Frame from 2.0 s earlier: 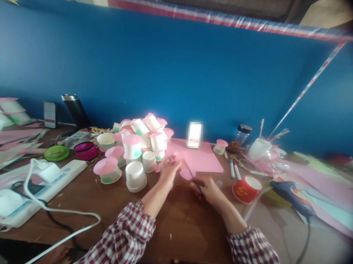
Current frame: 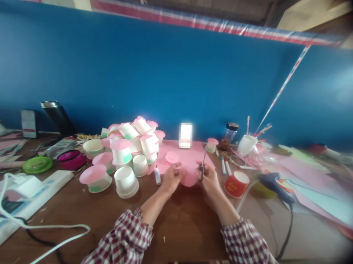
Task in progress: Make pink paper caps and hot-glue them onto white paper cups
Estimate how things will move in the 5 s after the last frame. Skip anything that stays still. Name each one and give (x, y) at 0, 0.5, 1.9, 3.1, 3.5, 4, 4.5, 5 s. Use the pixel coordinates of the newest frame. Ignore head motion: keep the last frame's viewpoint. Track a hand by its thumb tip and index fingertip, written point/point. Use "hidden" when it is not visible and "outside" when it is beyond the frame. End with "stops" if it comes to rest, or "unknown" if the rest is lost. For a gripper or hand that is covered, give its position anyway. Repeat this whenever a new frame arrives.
dark-handled scissors: (203, 166) (204, 166) (186, 178) stops
pink paper circle: (189, 168) (189, 172) (173, 157) stops
left hand: (185, 170)/(182, 163) (184, 168)/(183, 170) (170, 159)/(170, 161) (171, 159)/(170, 162) (172, 159)/(171, 162) (172, 159)/(171, 162) (173, 160)/(172, 163) (174, 161)/(173, 165)
right hand: (194, 169)/(197, 162) (196, 168)/(200, 161) (184, 183)/(181, 182) stops

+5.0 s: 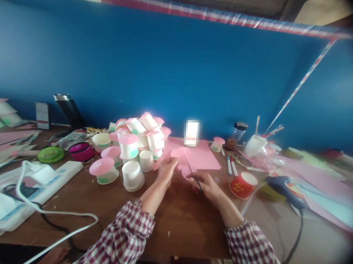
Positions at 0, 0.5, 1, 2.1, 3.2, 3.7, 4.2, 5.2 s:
dark-handled scissors: (193, 175) (193, 175) (193, 176) (210, 167) (211, 166) (212, 167) (199, 171) (199, 166)
pink paper circle: (189, 173) (189, 173) (189, 173) (192, 174) (198, 168) (196, 167) (181, 152) (193, 178)
left hand: (180, 158)/(179, 162) (180, 158)/(179, 162) (180, 158)/(178, 161) (189, 174)/(188, 171) (193, 171)/(193, 162) (192, 168)/(190, 171) (179, 157)/(178, 159) (188, 182)/(187, 180)
right hand: (190, 179)/(187, 178) (190, 179)/(187, 178) (189, 178)/(187, 180) (204, 164)/(203, 167) (203, 166)/(206, 161) (203, 165)/(207, 158) (194, 173)/(193, 169) (204, 168)/(200, 168)

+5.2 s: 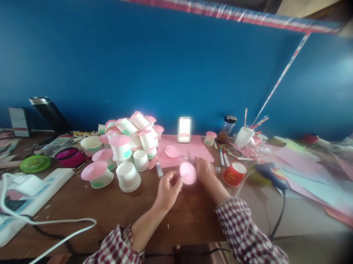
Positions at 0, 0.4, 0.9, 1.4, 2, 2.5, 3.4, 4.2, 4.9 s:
pink paper circle: (171, 153) (171, 153) (171, 153) (171, 153) (171, 153) (171, 153) (170, 148) (169, 144) (163, 149)
pink paper circle: (173, 150) (173, 150) (173, 150) (170, 154) (186, 169) (192, 155) hidden hidden hidden
pink paper circle: (188, 173) (175, 175) (191, 183) (192, 186) stops
left hand: (183, 177)/(182, 175) (171, 179)/(171, 178) (165, 178)/(165, 177) (167, 171)/(165, 161) (175, 166)/(179, 166) (182, 181)/(182, 184) (182, 182)/(183, 185) (183, 182)/(180, 187) (184, 182)/(180, 187)
right hand: (197, 163)/(194, 162) (194, 160)/(191, 163) (193, 179)/(193, 169) (196, 180)/(195, 171) (192, 168)/(192, 166) (191, 148)/(191, 146) (174, 149)/(172, 147) (176, 141)/(176, 142) (172, 152)/(171, 148)

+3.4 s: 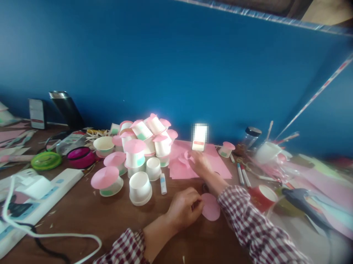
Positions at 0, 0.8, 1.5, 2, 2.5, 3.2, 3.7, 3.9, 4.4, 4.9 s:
pink paper circle: (185, 158) (185, 153) (178, 157) (178, 156) (179, 153) (181, 169) (177, 169) (176, 170) (173, 173) (173, 173)
left hand: (202, 203)/(202, 206) (203, 203)/(199, 208) (203, 203)/(198, 208) (203, 204)/(198, 209) (204, 206)/(199, 210) (205, 209)/(200, 211) (197, 199)/(191, 183) (198, 200)/(192, 184) (197, 200)/(193, 186) (193, 196)/(189, 182)
right hand: (190, 159)/(187, 157) (193, 151)/(192, 151) (187, 161)/(185, 156) (183, 160)/(188, 161) (186, 159)/(186, 161) (191, 168)/(193, 170) (189, 165)/(188, 168) (188, 166)/(188, 167) (208, 151)/(209, 151) (202, 173)/(202, 171)

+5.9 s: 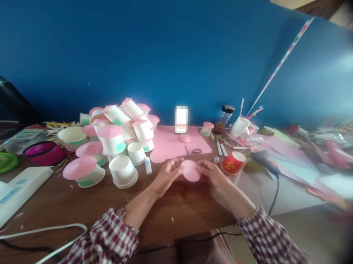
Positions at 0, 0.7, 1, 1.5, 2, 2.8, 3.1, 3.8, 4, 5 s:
pink paper circle: (191, 171) (189, 178) (188, 179) hidden hidden hidden (190, 180) stops
white glue stick: (148, 166) (148, 166) (148, 166) (148, 166) (161, 157) (184, 204) (190, 201) (197, 190) (188, 202) (197, 190)
left hand: (184, 166)/(183, 160) (187, 176)/(185, 165) (184, 180)/(187, 171) (181, 177)/(184, 169) (196, 206)/(202, 193) (197, 194)/(207, 182) (209, 207)/(212, 203) (178, 170)/(183, 164) (172, 167)/(177, 166) (179, 174)/(184, 177)
right hand: (196, 166)/(197, 166) (193, 172)/(193, 168) (193, 175)/(193, 170) (154, 165)/(159, 164) (162, 162)/(168, 167) (189, 208)/(180, 224) (188, 211)/(180, 214) (194, 197)/(191, 193) (193, 204)/(189, 201) (201, 195)/(200, 189)

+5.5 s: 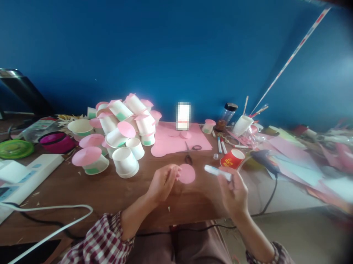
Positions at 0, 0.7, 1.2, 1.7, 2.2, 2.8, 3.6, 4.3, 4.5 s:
white glue stick: (217, 172) (214, 175) (213, 173) (197, 175) (190, 174) (189, 175) (192, 173) (186, 174) (185, 176)
left hand: (177, 168)/(181, 171) (178, 170)/(182, 173) (183, 171)/(184, 174) (180, 174)/(182, 175) stops
right hand: (218, 175)/(217, 171) (216, 176)/(217, 177) (217, 172)/(216, 170) (196, 176)/(195, 174) (190, 177)/(189, 176) (188, 179)/(186, 174) (189, 177)/(190, 174) (186, 177)/(180, 170) (186, 179)/(178, 173)

